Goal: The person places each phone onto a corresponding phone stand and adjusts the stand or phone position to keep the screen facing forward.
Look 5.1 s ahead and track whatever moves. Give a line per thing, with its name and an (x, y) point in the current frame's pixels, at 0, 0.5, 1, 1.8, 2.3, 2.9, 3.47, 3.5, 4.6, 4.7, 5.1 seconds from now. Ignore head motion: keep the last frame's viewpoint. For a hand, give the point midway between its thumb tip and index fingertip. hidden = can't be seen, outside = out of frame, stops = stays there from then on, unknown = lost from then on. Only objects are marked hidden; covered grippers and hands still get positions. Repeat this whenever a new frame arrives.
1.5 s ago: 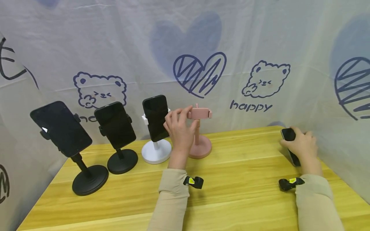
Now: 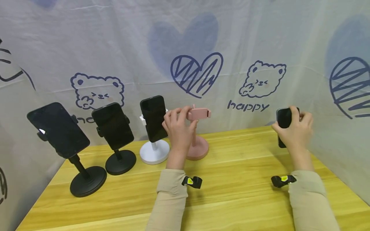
black phone with teal edge: (287, 127) (285, 125) (282, 122) (276, 119) (271, 119) (268, 118) (262, 119) (261, 119) (242, 125) (241, 126) (236, 128)
right hand: (277, 115) (275, 112) (273, 109) (267, 106) (263, 106) (260, 106) (252, 107) (252, 107) (232, 116) (231, 116) (227, 118)

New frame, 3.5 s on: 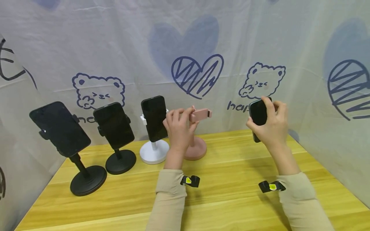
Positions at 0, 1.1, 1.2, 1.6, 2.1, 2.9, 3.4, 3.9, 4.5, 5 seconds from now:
black phone with teal edge: (260, 119) (241, 126) (240, 126) (236, 129) (231, 131) (227, 129) (224, 124) (220, 119) (218, 114) (215, 113)
right hand: (251, 108) (232, 116) (231, 117) (227, 119) (222, 122) (219, 118) (217, 113) (215, 107) (214, 101) (214, 98)

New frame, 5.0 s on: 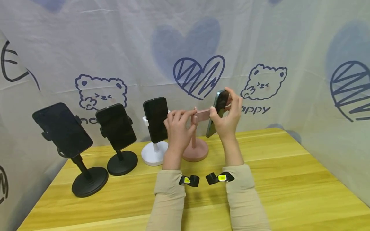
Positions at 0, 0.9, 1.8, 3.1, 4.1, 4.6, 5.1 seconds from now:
black phone with teal edge: (217, 114) (206, 119) stops
right hand: (216, 99) (203, 104) (201, 105) stops

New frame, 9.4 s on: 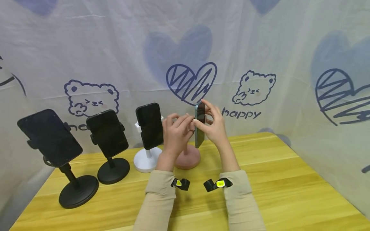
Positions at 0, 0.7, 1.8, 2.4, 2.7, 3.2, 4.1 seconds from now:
left hand: (192, 120) (193, 121) (191, 121) (187, 123) (186, 123) (184, 122) (177, 121)
right hand: (196, 110) (200, 109) (197, 109) (194, 110) (193, 111) (191, 111) (203, 105)

